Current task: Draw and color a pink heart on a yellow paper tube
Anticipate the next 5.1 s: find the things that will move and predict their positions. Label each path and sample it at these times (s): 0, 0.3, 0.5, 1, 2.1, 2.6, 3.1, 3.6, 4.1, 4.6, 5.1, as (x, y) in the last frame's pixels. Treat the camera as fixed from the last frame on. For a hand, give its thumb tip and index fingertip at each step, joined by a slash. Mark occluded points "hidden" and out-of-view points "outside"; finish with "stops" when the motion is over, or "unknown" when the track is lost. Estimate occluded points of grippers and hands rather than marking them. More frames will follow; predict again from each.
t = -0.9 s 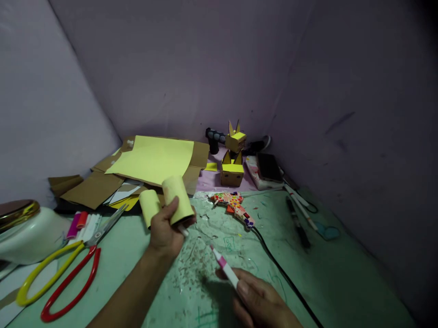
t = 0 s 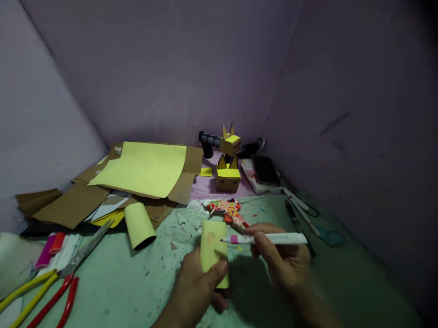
white marker with pink band: (266, 239) (260, 245) (258, 244) (252, 247) (254, 242) (252, 243) (250, 243) (252, 244) (253, 242) (255, 241) (257, 239)
right hand: (257, 235)/(247, 234) (240, 242)/(240, 241) (239, 241)/(236, 239) (235, 244)/(228, 240) (236, 237)/(231, 241) (235, 237)/(231, 241) (233, 239)/(227, 239) (235, 239)/(229, 242) (236, 238)/(230, 239) (238, 234)/(233, 236) (240, 232)/(236, 235)

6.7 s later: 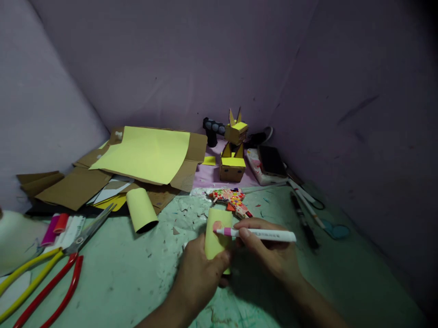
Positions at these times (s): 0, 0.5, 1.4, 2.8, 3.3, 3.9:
white marker with pink band: (257, 234) (258, 235) (261, 238) (266, 233) stops
right hand: (240, 227)/(234, 233) (241, 228)/(235, 231) (243, 233)/(240, 238) (249, 228)/(242, 231) stops

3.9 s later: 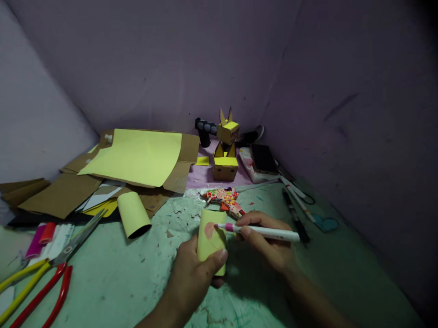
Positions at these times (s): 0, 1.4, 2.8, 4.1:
white marker with pink band: (259, 231) (251, 237) (254, 232) (254, 232)
right hand: (242, 226)/(236, 230) (235, 232)/(229, 238) (237, 228)/(232, 232) (236, 229)/(232, 235)

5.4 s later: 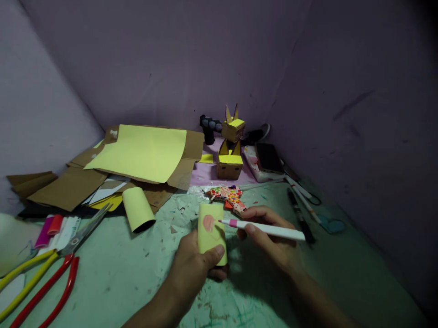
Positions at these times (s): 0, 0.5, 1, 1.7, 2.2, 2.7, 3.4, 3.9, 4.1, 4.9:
white marker with pink band: (263, 229) (258, 233) (255, 239) (252, 238) (255, 241) (255, 236) (254, 239) (254, 239) (256, 239) (258, 233)
right hand: (243, 223)/(241, 221) (240, 228)/(235, 229) (237, 235)/(231, 237) (234, 235)/(228, 236) (238, 237)/(231, 241) (239, 233)/(232, 236) (237, 234)/(230, 238) (238, 237)/(231, 240) (239, 236)/(234, 241) (242, 229)/(235, 232)

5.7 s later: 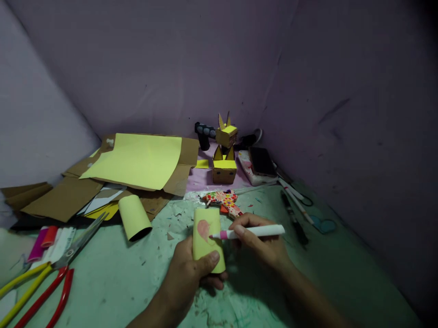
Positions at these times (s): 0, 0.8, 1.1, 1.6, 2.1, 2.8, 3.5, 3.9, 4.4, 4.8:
white marker with pink band: (249, 232) (249, 234) (250, 236) (254, 222) (252, 240) (248, 239) (248, 241) (247, 246) (246, 240) (249, 244)
right hand: (232, 227)/(231, 236) (229, 230)/(232, 239) (231, 233)/(233, 241) (244, 219)/(235, 220) (237, 235)/(234, 237) (234, 236)/(230, 238) (235, 238)/(229, 242) (233, 240)/(229, 245) (235, 237)/(229, 239) (235, 240)/(230, 243)

